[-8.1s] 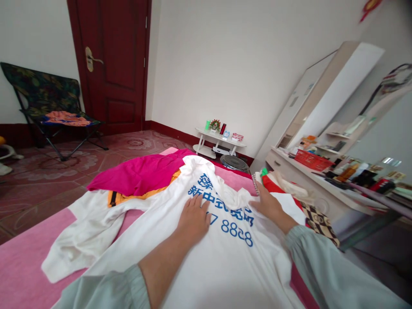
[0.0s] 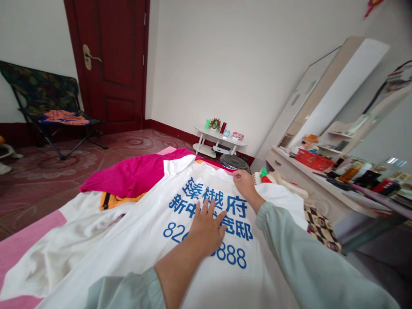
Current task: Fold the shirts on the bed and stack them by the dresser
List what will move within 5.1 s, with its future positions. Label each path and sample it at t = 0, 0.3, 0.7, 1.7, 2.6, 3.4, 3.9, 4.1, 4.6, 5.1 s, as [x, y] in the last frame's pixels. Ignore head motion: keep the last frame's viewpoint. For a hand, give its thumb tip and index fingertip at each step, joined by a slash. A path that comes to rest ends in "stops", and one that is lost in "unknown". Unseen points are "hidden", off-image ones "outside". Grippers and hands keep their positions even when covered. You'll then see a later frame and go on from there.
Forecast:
white T-shirt with blue print: [209, 257] [189, 242] [178, 244] [182, 247] [203, 257] [200, 253] [197, 256] [197, 259] [198, 258] [211, 259]
left hand: [228, 225]/[226, 211] [227, 226]/[224, 210] [228, 235]/[227, 206] [230, 233]/[229, 207] [222, 217]/[221, 202] [209, 211]/[216, 206] [185, 181]/[183, 166] [178, 174]/[166, 159] [180, 169]/[179, 165] [229, 190]/[224, 174]
right hand: [238, 178]/[232, 175] [208, 169]/[210, 160] unknown

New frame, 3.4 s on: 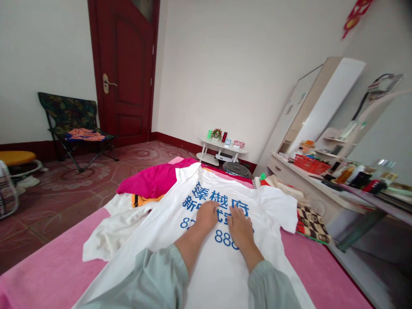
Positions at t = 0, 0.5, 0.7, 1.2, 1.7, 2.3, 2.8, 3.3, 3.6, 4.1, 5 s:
white T-shirt with blue print: [209, 245] [207, 247] [207, 249] [208, 248] [219, 248] [218, 253] [219, 251] [228, 242] [230, 244] [230, 241] [231, 247]
left hand: [215, 210]/[221, 206] [194, 185]/[192, 172] [188, 180]/[177, 167] [190, 175]/[188, 172] [231, 191]/[227, 178] [156, 268]/[149, 263] unknown
right hand: [231, 213]/[230, 206] [231, 217]/[229, 211] [231, 216]/[229, 211] [232, 217]/[229, 212] [232, 215]/[231, 208] [232, 215]/[233, 206] [228, 196]/[229, 193] [237, 199]/[238, 195] [239, 198]/[241, 194] [233, 185]/[239, 186] [217, 194]/[219, 188]

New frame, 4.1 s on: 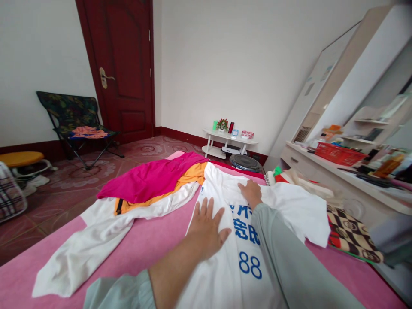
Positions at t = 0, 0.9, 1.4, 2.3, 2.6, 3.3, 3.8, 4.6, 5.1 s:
white T-shirt with blue print: [238, 253] [238, 263] [242, 298] [250, 300] outside [241, 298] outside hidden outside
left hand: [231, 229]/[223, 208] [231, 228]/[223, 208] [224, 242]/[220, 218] [209, 255]/[209, 230] unknown
right hand: [241, 183]/[248, 183] [221, 195]/[224, 186] [247, 266]/[245, 238] outside outside [259, 308]/[252, 304] outside unknown

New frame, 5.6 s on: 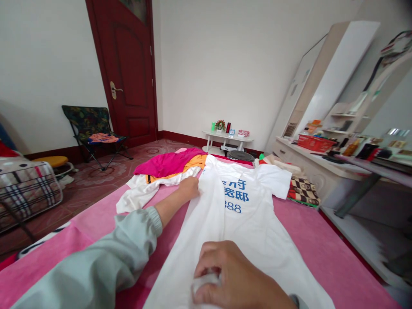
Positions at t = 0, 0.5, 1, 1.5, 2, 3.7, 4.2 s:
left hand: [196, 192]/[196, 190] [192, 184]/[193, 187] [197, 189]/[195, 183] [205, 175]/[206, 172] [218, 181]/[216, 175] [227, 195]/[222, 185] [226, 195]/[221, 185]
right hand: [198, 299]/[197, 282] [194, 290]/[187, 291] [194, 265]/[190, 261] [183, 270]/[187, 265] [183, 275]/[182, 271] [285, 179]/[287, 182] unknown

